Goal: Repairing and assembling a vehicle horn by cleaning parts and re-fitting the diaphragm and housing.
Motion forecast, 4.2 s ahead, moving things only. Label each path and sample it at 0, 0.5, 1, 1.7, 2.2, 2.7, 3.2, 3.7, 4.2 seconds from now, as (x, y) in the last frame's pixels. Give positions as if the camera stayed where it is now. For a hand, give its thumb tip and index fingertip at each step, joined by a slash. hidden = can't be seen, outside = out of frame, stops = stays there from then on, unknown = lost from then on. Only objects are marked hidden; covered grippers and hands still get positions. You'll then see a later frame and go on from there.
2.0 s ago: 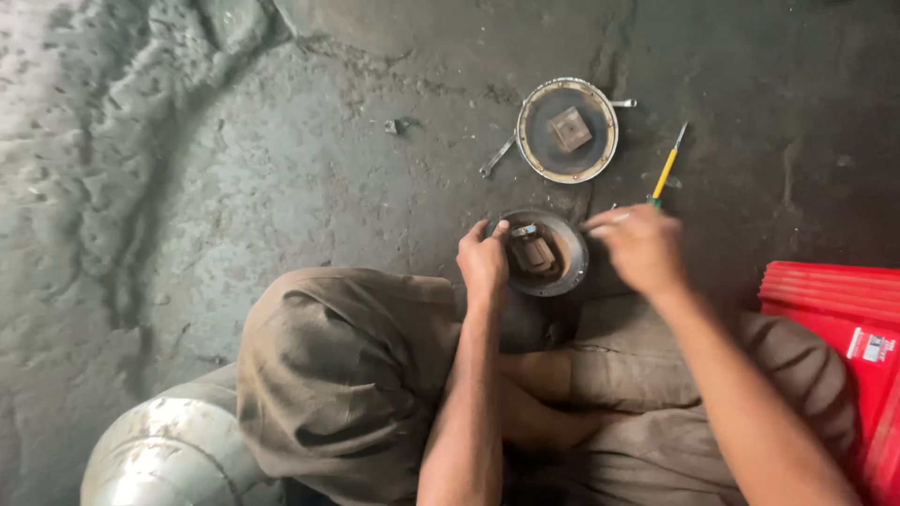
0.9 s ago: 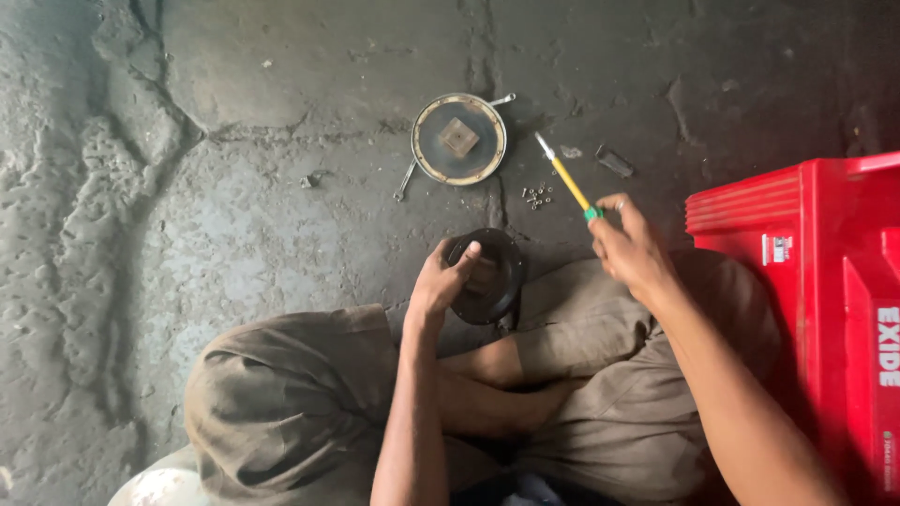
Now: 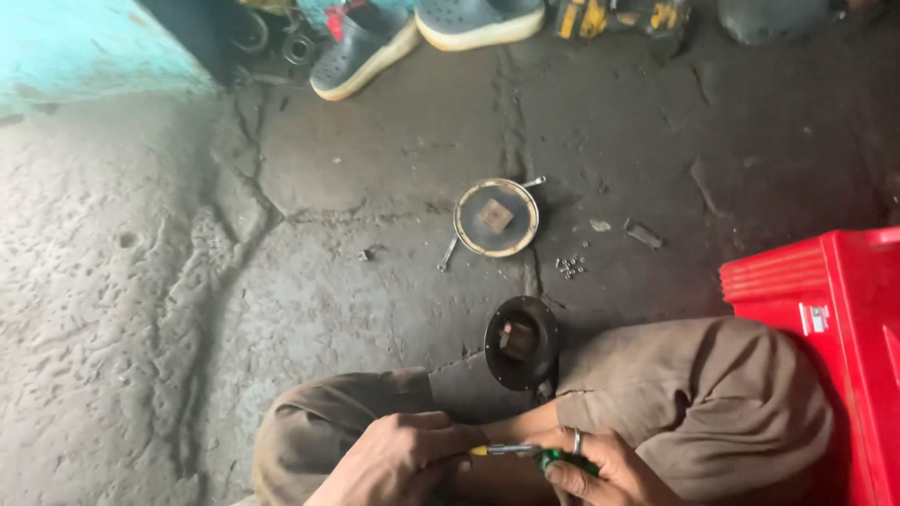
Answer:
yellow screwdriver with green handle: (520, 451) (512, 496) (516, 498) (724, 356) (697, 338) (693, 343) (714, 362) (688, 333) (607, 183)
left hand: (459, 464)/(486, 433) (470, 489)/(485, 479) (493, 497)/(503, 492) (489, 390)/(488, 352) unknown
right hand: (553, 474)/(528, 456) outside/(511, 484) outside/(514, 484) (746, 387)/(713, 381) (712, 376)/(696, 376) (702, 376)/(686, 376) (737, 399)/(702, 394) (705, 361)/(681, 360) (622, 211)/(631, 207)

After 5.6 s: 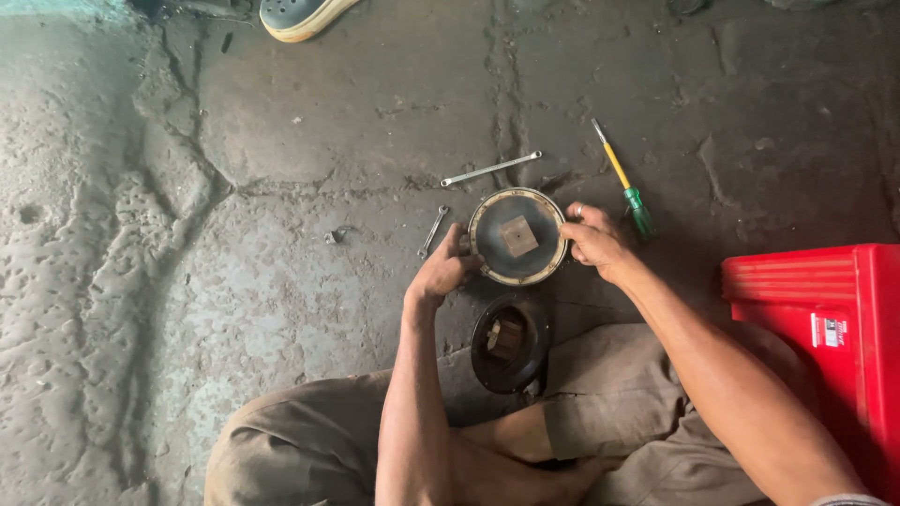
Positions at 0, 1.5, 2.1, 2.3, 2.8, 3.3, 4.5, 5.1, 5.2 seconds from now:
round chrome horn grille: (517, 236) (519, 227) (521, 226) (520, 224) (515, 217) (525, 216) (532, 219) (544, 226) (544, 228)
dark horn diaphragm disc: (517, 236) (519, 227) (521, 226) (520, 224) (515, 217) (525, 216) hidden hidden hidden
left hand: (481, 261)/(477, 230) (485, 254)/(474, 224) (489, 255)/(480, 226) (490, 253)/(480, 228) (489, 250)/(474, 226) (501, 253)/(481, 225) (514, 229)/(498, 186) (519, 219)/(507, 194) (520, 220)/(507, 197)
right hand: (561, 229)/(561, 225) (555, 248)/(556, 224) (559, 245)/(567, 216) (560, 245)/(570, 214) (555, 232)/(552, 234) (562, 234)/(565, 230) (599, 208)/(590, 205) (590, 223)/(580, 211) (591, 224)/(580, 213)

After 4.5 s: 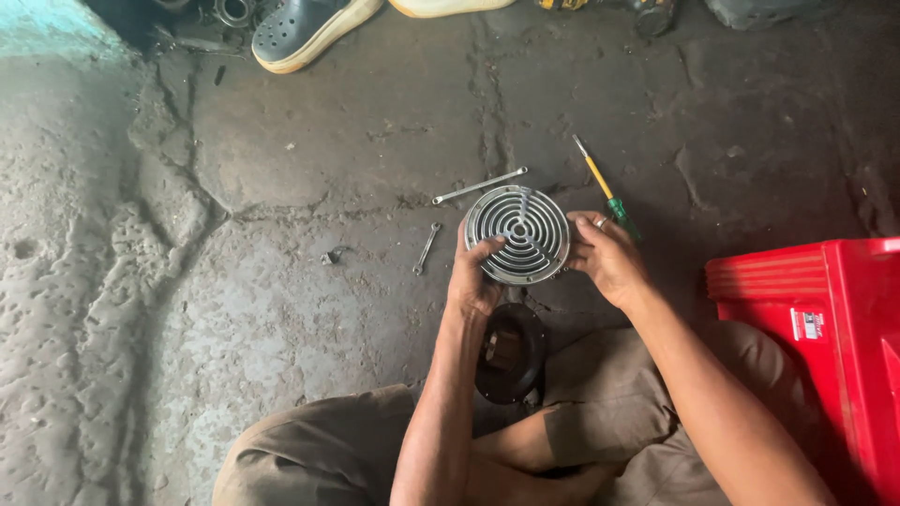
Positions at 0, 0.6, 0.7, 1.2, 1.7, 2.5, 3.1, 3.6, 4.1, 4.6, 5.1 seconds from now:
round chrome horn grille: (517, 235) (529, 241) (530, 243) (528, 245) (515, 259) (525, 242) (516, 238) (515, 234) (512, 231) (528, 222) (523, 248)
left hand: (500, 245)/(482, 204) (504, 236)/(492, 212) (505, 236)/(491, 214) (497, 236)/(490, 218) (504, 240)/(499, 215) (501, 237)/(489, 215) (492, 235)/(479, 216) (490, 237)/(474, 214) (489, 234)/(470, 213) (531, 232)/(503, 200) (499, 241)/(485, 220)
right hand: (580, 221)/(572, 219) (572, 236)/(563, 225) (574, 237)/(563, 227) (572, 238)/(565, 229) (494, 215)/(499, 208) (585, 224)/(591, 221) (573, 234)/(570, 230) (565, 239)/(562, 227) (575, 225)/(560, 231) (557, 233)/(551, 235) (563, 213)/(559, 214)

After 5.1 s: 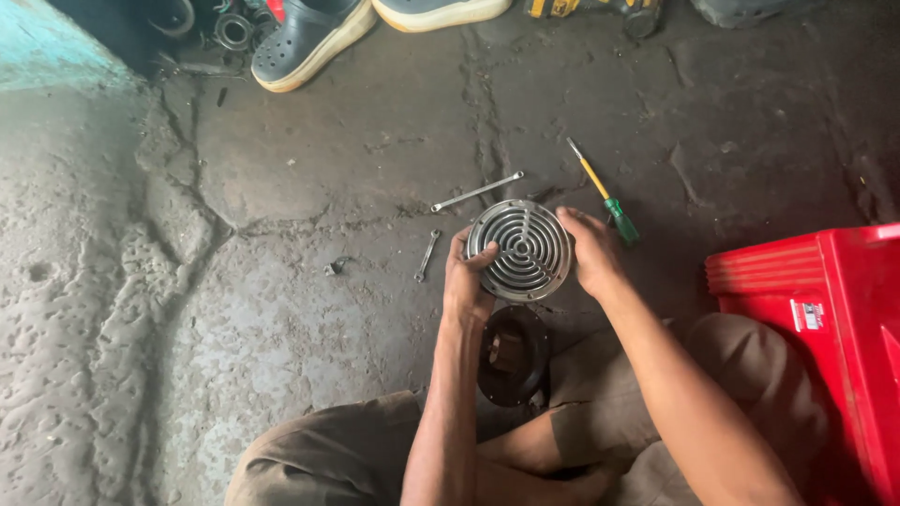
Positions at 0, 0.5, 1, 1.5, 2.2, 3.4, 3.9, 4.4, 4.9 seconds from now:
round chrome horn grille: (520, 250) (518, 250) (519, 250) (522, 250) (521, 252) (535, 247) (533, 249) (489, 254) (488, 254)
left hand: (494, 245)/(480, 225) (491, 245)/(482, 227) (495, 245)/(483, 227) (495, 243)/(487, 225) (494, 244)/(487, 227) (505, 248)/(494, 244) (499, 245)/(490, 242) (430, 242)/(486, 220) (432, 242)/(488, 220)
right hand: (560, 213)/(557, 214) (546, 222)/(533, 222) (553, 219)/(553, 208) (559, 213)/(548, 207) (569, 216)/(569, 210) (565, 224)/(558, 226) (562, 226)/(556, 226) (517, 284)/(516, 259) (503, 248)/(514, 220)

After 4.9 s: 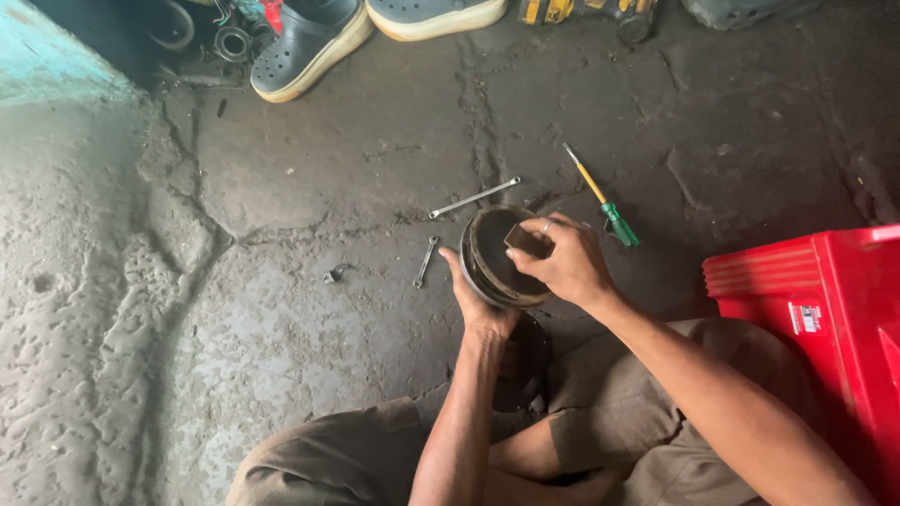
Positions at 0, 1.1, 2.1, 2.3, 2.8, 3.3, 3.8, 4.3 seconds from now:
round chrome horn grille: (495, 264) (511, 256) (512, 257) (512, 257) (511, 258) (464, 234) (452, 261) (463, 251)
dark horn diaphragm disc: (512, 252) (667, 167) (661, 180) (663, 180) (662, 179) (685, 171) (685, 156) (664, 168)
left hand: (439, 253)/(496, 231) (443, 247)/(489, 222) (442, 248)/(491, 226) (443, 249)/(490, 227) (443, 248)/(490, 228) (394, 222)/(437, 204) (412, 241)/(420, 240) (414, 248)/(404, 231)
right hand: (510, 258)/(520, 230) (698, 149)/(672, 141) (689, 160)/(662, 160) (687, 161)/(663, 160) (693, 161)/(665, 158) (694, 164)/(692, 172) (695, 156)/(704, 161) (685, 168)/(678, 151)

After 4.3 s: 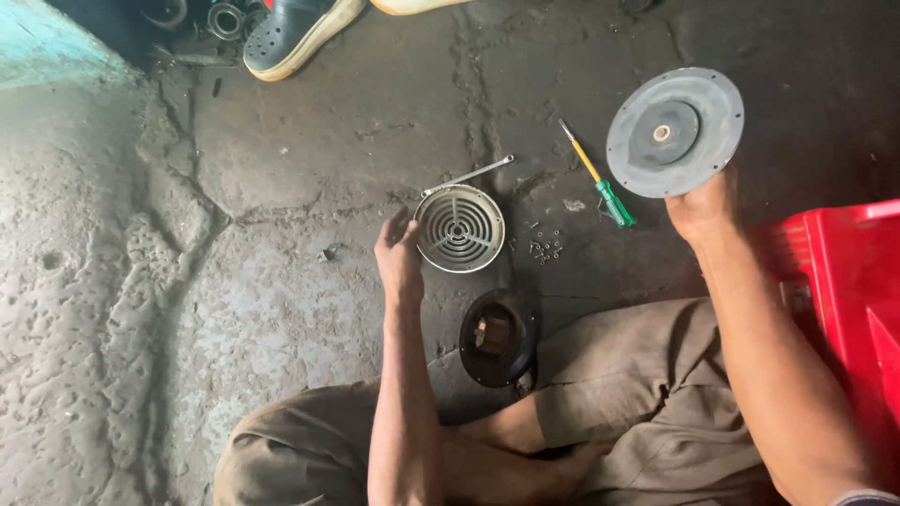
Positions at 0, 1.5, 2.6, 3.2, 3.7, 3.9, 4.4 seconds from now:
black bowl-shaped horn housing: (498, 337) (526, 204) (654, 133) (634, 134) stops
dark horn diaphragm disc: (674, 132) (400, 297) (461, 347) (455, 335) (458, 332) (467, 341) (474, 320)
left hand: (414, 223)/(404, 205) (344, 273)/(357, 263) (448, 313)/(450, 312) (439, 302)/(433, 301) (435, 308)/(440, 304) (442, 315)/(450, 312) (437, 304)/(447, 301)
right hand: (695, 132)/(688, 113) (574, 185)/(582, 162) (696, 151)/(705, 151) (574, 330)/(596, 348) (644, 229)/(649, 207) (645, 223)/(652, 210) (684, 211)/(679, 208)

